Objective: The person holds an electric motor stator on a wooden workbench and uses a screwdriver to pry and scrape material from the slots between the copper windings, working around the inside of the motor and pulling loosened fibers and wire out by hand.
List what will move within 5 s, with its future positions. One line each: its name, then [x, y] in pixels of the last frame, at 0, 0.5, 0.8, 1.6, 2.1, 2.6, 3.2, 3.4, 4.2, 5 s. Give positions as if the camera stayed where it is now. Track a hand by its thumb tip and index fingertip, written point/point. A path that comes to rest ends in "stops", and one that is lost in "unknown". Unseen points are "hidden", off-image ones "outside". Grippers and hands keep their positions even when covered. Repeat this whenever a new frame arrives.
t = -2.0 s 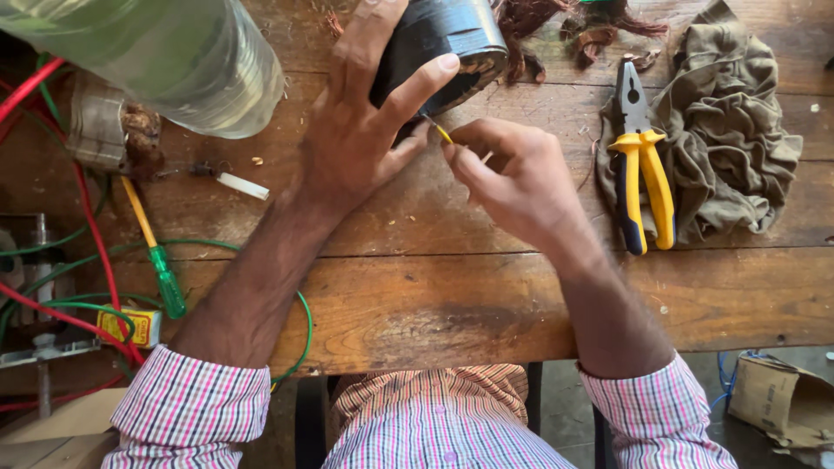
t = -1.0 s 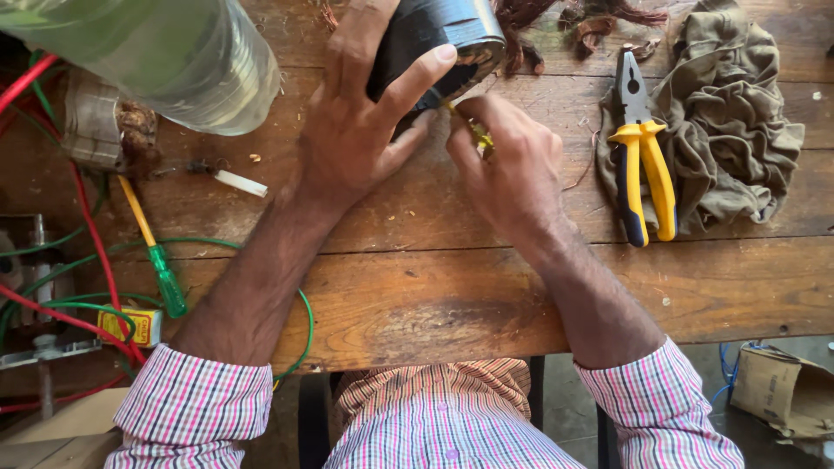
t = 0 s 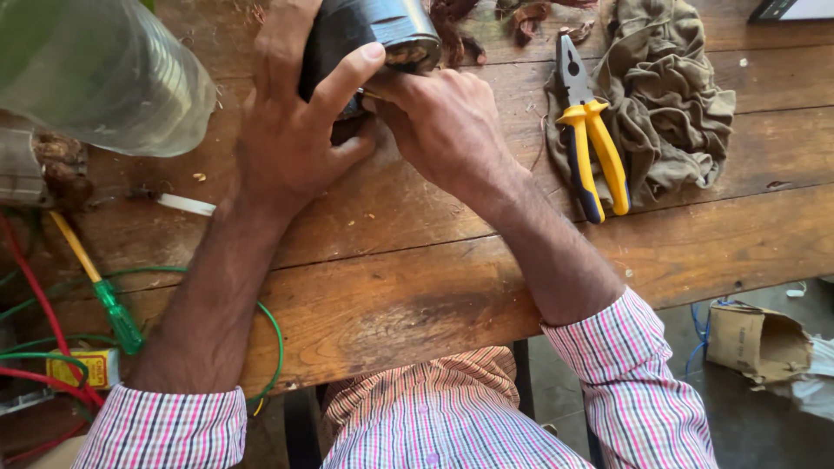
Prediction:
small translucent yellow screwdriver: [374, 96] [366, 106] [368, 103] [384, 93] [393, 87] [393, 90] [391, 103] [393, 104] [393, 87] [392, 108]
left hand: [364, 125]/[371, 51] [363, 123]/[369, 58] [369, 122]/[374, 56] [371, 119]/[374, 49] [369, 114]/[377, 49] [363, 125]/[375, 58] [364, 124]/[377, 54] [364, 126]/[377, 57] [347, 125]/[372, 54] [345, 121]/[375, 54]
right hand: [377, 106]/[371, 92] [387, 108]/[378, 58] [380, 101]/[382, 59] [361, 85]/[375, 59] [380, 82]/[375, 86] [354, 98]/[371, 90] [355, 86]/[353, 87] [357, 96]/[366, 78] [356, 106]/[354, 87] [377, 108]/[369, 85]

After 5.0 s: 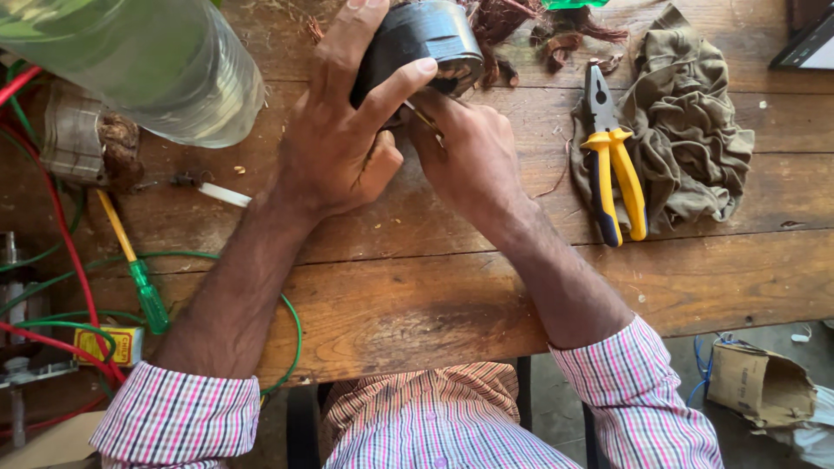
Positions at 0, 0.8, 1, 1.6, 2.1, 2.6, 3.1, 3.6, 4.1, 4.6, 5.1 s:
small translucent yellow screwdriver: [426, 122] [415, 109] [418, 113] [429, 105] [454, 149] [442, 153] [422, 140] [433, 164] [455, 133] hidden hidden
left hand: [382, 131]/[421, 70] [390, 134]/[422, 69] [389, 132]/[423, 71] [393, 131]/[426, 66] [399, 136]/[428, 69] [396, 137]/[421, 78] [401, 131]/[420, 72] [398, 132]/[420, 77] [396, 130]/[421, 75] [403, 137]/[425, 73] [408, 136]/[421, 71]
right hand: [412, 121]/[407, 99] [399, 121]/[424, 78] [399, 108]/[420, 77] [404, 86]/[393, 122] [438, 168]/[433, 135] [423, 152]/[423, 132] [424, 136]/[413, 161] [424, 134]/[410, 160] [441, 135]/[450, 120] [423, 122]/[416, 106] [409, 117]/[410, 112]

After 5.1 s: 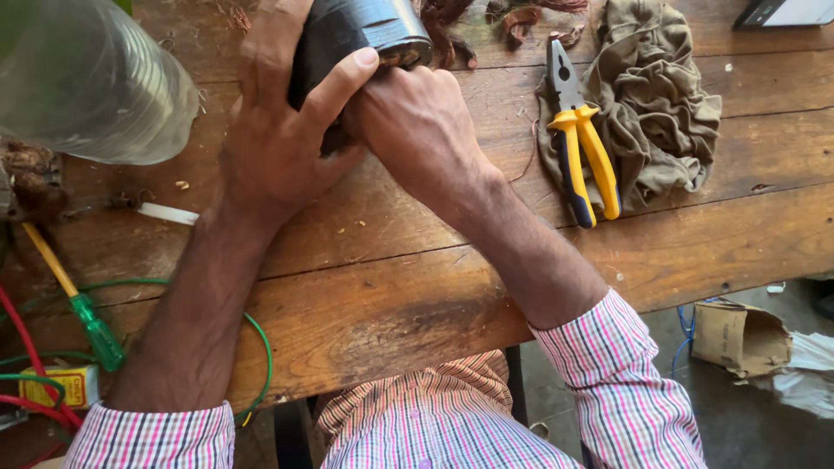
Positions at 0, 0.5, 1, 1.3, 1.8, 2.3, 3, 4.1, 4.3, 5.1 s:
small translucent yellow screwdriver: hidden hidden hidden hidden [419, 133] [405, 148] [392, 136] [372, 118] [369, 109] [394, 104]
left hand: [365, 129]/[366, 59] [346, 125]/[370, 63] [354, 119]/[372, 58] [348, 119]/[372, 58] [355, 119]/[371, 56] [352, 133]/[367, 70] [355, 131]/[361, 64] [349, 122]/[364, 59] stops
right hand: [363, 108]/[363, 103] [373, 101]/[369, 95] [359, 104]/[383, 77] [364, 77]/[377, 69] [399, 135]/[400, 111] [392, 150]/[385, 124] [384, 141]/[378, 140] [370, 125]/[358, 97] [372, 119]/[357, 91] [387, 91]/[388, 65]

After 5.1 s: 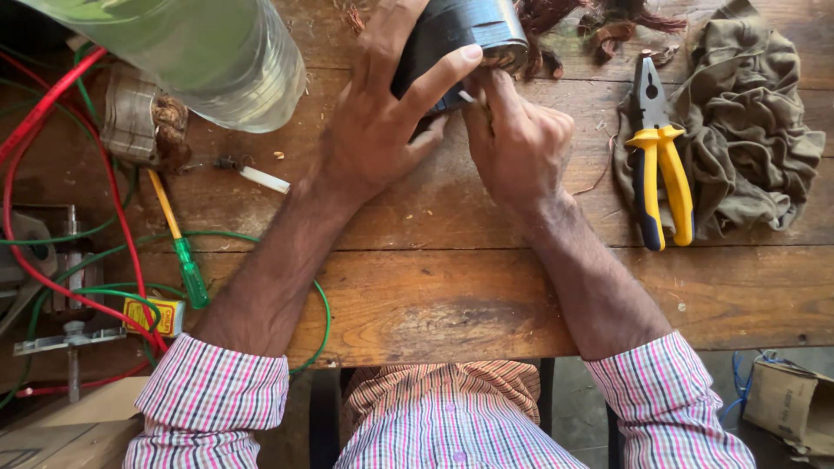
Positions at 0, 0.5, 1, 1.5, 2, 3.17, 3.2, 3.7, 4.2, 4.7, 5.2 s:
black cylindrical motor stator: [457, 43] [459, 44] [459, 43] [463, 42] [464, 40] [466, 37] [464, 35] [462, 44] [449, 53] [432, 69] [426, 74]
small translucent yellow screwdriver: [478, 107] [473, 121] [461, 107] [469, 107] hidden hidden hidden [502, 130] [461, 146] [466, 122] [555, 88]
left hand: [431, 116]/[462, 61] [439, 116]/[463, 59] [430, 112]/[464, 62] [438, 111]/[469, 57] [448, 105]/[468, 54] [441, 105]/[473, 54] [441, 105]/[473, 53] [445, 115]/[464, 54] [426, 90]/[392, 35] [390, 49]/[387, 21] [390, 64]/[387, 19]
right hand: [473, 93]/[479, 69] [459, 123]/[457, 87] [453, 107]/[454, 78] [461, 112]/[458, 88] [469, 110]/[473, 110] [457, 75]/[476, 58] [456, 74]/[477, 55] [472, 114]/[481, 97] [434, 152]/[451, 73] [467, 113]/[440, 136] [523, 73]/[519, 90]

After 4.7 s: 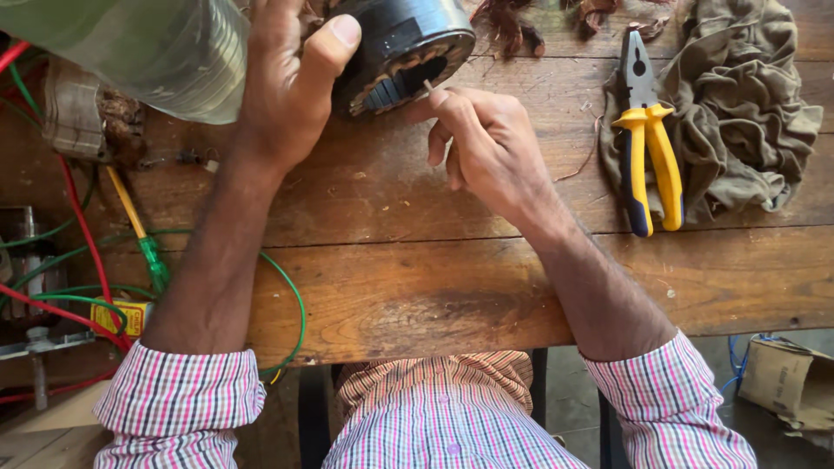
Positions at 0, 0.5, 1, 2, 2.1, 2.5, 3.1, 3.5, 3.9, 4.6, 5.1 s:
black cylindrical motor stator: [397, 47] [390, 52] [383, 57] [384, 51] [385, 52] [385, 53] [382, 59] [382, 58] [380, 56] stops
small translucent yellow screwdriver: [440, 104] [532, 65] [519, 80] [448, 108] [438, 112] [424, 128] [422, 125] [424, 122] [423, 123] [400, 95] [428, 116]
left hand: [349, 26]/outside [346, 42]/outside [351, 49]/[335, 9] [362, 40]/outside [357, 47]/[357, 14] [355, 45]/outside [363, 48]/outside [359, 44]/[345, 9] [357, 52]/[335, 24] [362, 51]/[346, 29] [362, 49]/[339, 24]
right hand: [440, 95]/[414, 120] [496, 49]/[494, 68] [479, 64]/[482, 80] [434, 109]/[429, 83] [427, 117]/[424, 80] [408, 117]/[404, 101] [407, 110]/[408, 79] [410, 117]/[411, 95] [408, 119]/[401, 89] [406, 119]/[408, 62] [406, 106]/[403, 78]

